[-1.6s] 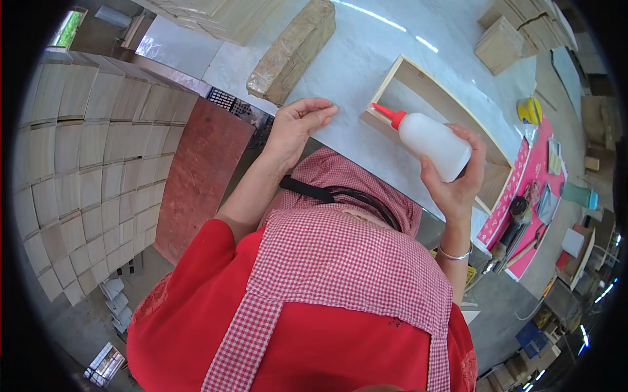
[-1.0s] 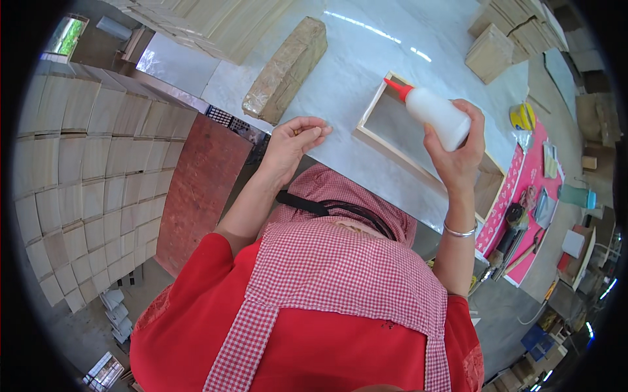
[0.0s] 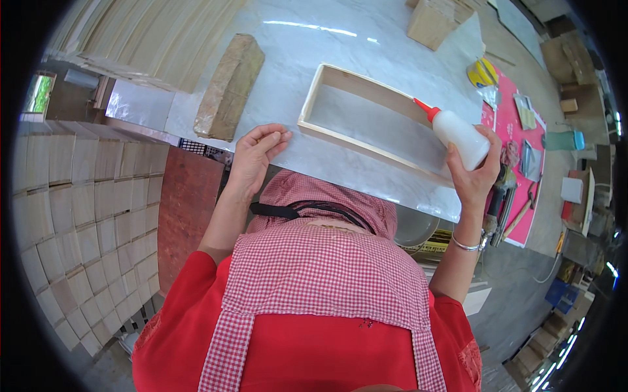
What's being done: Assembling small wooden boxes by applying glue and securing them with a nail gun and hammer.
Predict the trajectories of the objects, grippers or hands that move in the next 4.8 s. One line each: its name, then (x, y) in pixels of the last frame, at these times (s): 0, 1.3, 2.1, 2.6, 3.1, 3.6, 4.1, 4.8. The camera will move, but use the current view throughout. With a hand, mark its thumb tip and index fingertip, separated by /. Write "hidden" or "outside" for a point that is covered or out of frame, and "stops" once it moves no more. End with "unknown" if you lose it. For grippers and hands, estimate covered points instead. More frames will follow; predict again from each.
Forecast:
white glue bottle with red nozzle: (458, 137) (491, 216) (372, 142) (394, 151) (458, 191) (491, 221) (500, 185) (496, 133)
right hand: (452, 146)/(478, 128) (484, 221)/(509, 212) (370, 152)/(402, 118) (392, 156)/(419, 128) (458, 194)/(484, 177) (493, 222)/(512, 214) (498, 189)/(511, 192) (513, 237)/(521, 246)

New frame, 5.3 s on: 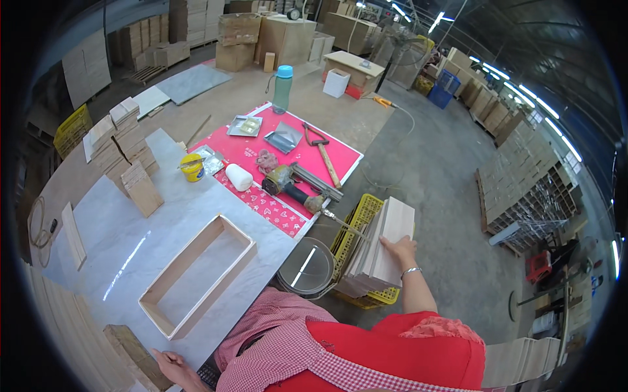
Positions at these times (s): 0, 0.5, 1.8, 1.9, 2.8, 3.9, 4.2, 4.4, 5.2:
rectangular wooden box frame: (197, 276) (197, 276) (197, 276) (197, 276) (212, 287) (206, 285) (205, 284) (205, 283) (210, 286)
thin wooden bottom panel: (394, 240) (376, 192) (175, 280) (165, 291) (188, 281) (198, 273) stops
left hand: (151, 350)/(165, 358) (150, 352)/(160, 359) (179, 364)/(175, 360) (183, 359)/(173, 355) (175, 340)/(169, 339) (168, 343)/(164, 344) (167, 342)/(164, 343) (169, 343)/(166, 344) (170, 347)/(168, 350)
right hand: (382, 239)/(407, 239) (360, 210)/(388, 188) (222, 286)/(172, 255) (223, 275)/(171, 249) (221, 273)/(173, 259) (261, 237)/(260, 230) (256, 246)/(256, 239) (255, 244)/(257, 239) (264, 242)/(265, 242)

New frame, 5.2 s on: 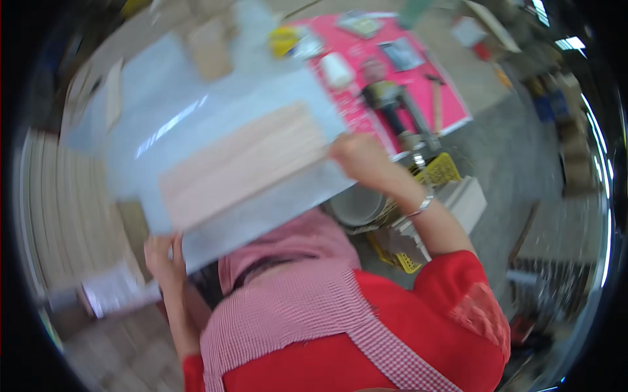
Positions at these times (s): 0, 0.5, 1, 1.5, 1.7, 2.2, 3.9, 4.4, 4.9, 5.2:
rectangular wooden box frame: (251, 179) (256, 171) (253, 170) (255, 164) (255, 162) (257, 161) (256, 161) (261, 158) (244, 159) (240, 158)
thin wooden bottom panel: (245, 165) (241, 167) (236, 166) (235, 163) (235, 163) (235, 163) (214, 182) (219, 178) (202, 183) (195, 187)
yellow and black pneumatic nail gun: (395, 113) (395, 113) (383, 101) (408, 92) (415, 113) (406, 134) (350, 149) (349, 142) (283, 174) (271, 176)
left hand: (177, 237)/(173, 239) (280, 170)/(254, 135) (301, 162)/(286, 126) (309, 160)/(291, 124) (310, 160)/(293, 124) (310, 160)/(296, 123) (207, 218)/(187, 186) (208, 217)/(189, 187) (206, 225)/(184, 197) (204, 225)/(182, 199)
right hand: (338, 156)/(339, 157) (337, 153)/(339, 149) (370, 130)/(373, 118) (399, 111)/(407, 99) (398, 139)/(409, 140) (383, 174)/(392, 172) (312, 196)/(325, 186) (316, 195)/(329, 183) (249, 233)/(259, 214) (238, 238)/(248, 217)

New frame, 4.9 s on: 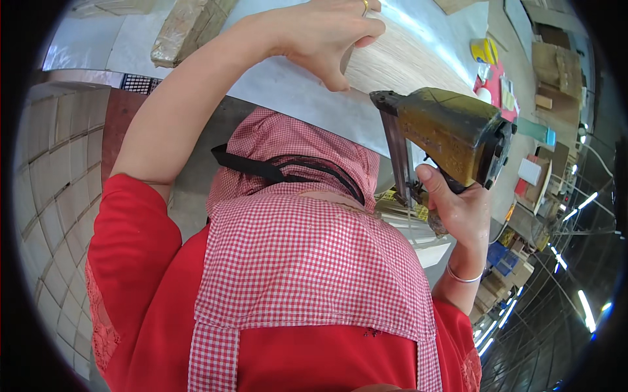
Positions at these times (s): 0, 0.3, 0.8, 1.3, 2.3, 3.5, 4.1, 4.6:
rectangular wooden box frame: (392, 71) (392, 65) (398, 67) (362, 27) (385, 60) (391, 70) stops
thin wooden bottom panel: (407, 64) (403, 58) (410, 62) (373, 27) (405, 57) (408, 67) (406, 63) (400, 58)
yellow and black pneumatic nail gun: (446, 139) (439, 130) (436, 134) (463, 156) (457, 181) (479, 166) (465, 184) (467, 178)
left hand: (344, 85)/(355, 38) (348, 86)/(358, 38) (344, 78)/(369, 39) (339, 162)/(324, 88) outside outside outside (321, 4)/outside
right hand: (423, 163)/(432, 154) (412, 155)/(422, 145) (407, 159)/(421, 144) (440, 176)/(455, 164) (436, 194)/(446, 184) (464, 181)/(472, 170) (450, 197)/(459, 184) (448, 184)/(448, 192)

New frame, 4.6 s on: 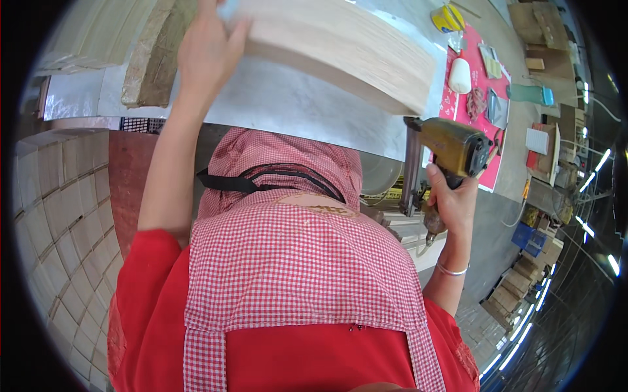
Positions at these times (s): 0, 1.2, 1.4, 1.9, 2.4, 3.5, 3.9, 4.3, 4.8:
rectangular wooden box frame: (332, 59) (357, 67) (359, 68) (351, 64) (349, 64) (345, 58) stops
thin wooden bottom panel: (339, 47) (360, 62) (362, 63) (353, 59) (362, 57) (357, 48) stops
yellow and black pneumatic nail gun: (449, 154) (465, 136) (456, 132) (458, 130) (397, 128) (383, 103) (366, 77) (365, 80) (425, 88)
left hand: (250, 21)/(229, 14) (327, 89)/(337, 49) (333, 88)/(341, 50) (325, 73)/(336, 22) (312, 111)/(298, 26) (322, 111)/(292, 25) unknown
right hand: (428, 165)/(432, 174) (450, 150)/(454, 156) (441, 148)/(445, 151) (442, 147)/(449, 146) (384, 159)/(397, 145) (369, 136)/(388, 130) (361, 114)/(381, 109) (354, 116)/(374, 110) (414, 112)/(424, 116)

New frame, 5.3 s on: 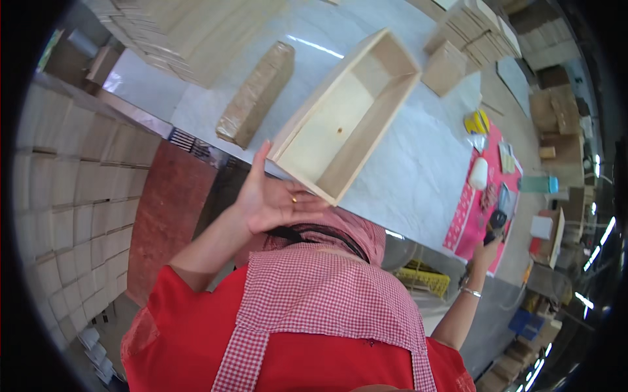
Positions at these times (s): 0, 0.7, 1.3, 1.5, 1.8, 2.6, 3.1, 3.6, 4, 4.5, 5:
thin wooden bottom panel: (332, 122) (345, 125) hidden hidden hidden hidden hidden hidden hidden hidden hidden
yellow and black pneumatic nail gun: (496, 223) (481, 233) stops
short wooden end pieces: hidden hidden hidden hidden hidden hidden hidden (454, 58) (454, 58) (447, 60) (475, 90)
left hand: (269, 142)/(322, 177) (325, 188)/(328, 177) unknown
right hand: (484, 239)/(498, 233) (433, 195)/(446, 185) (392, 174)/(400, 167) (393, 177)/(401, 169) (395, 177)/(401, 169) (380, 153)/(387, 143) (397, 148)/(405, 138) (439, 159)/(463, 160) (431, 84)/(461, 93) (423, 71)/(457, 83) (450, 89)/(491, 99)

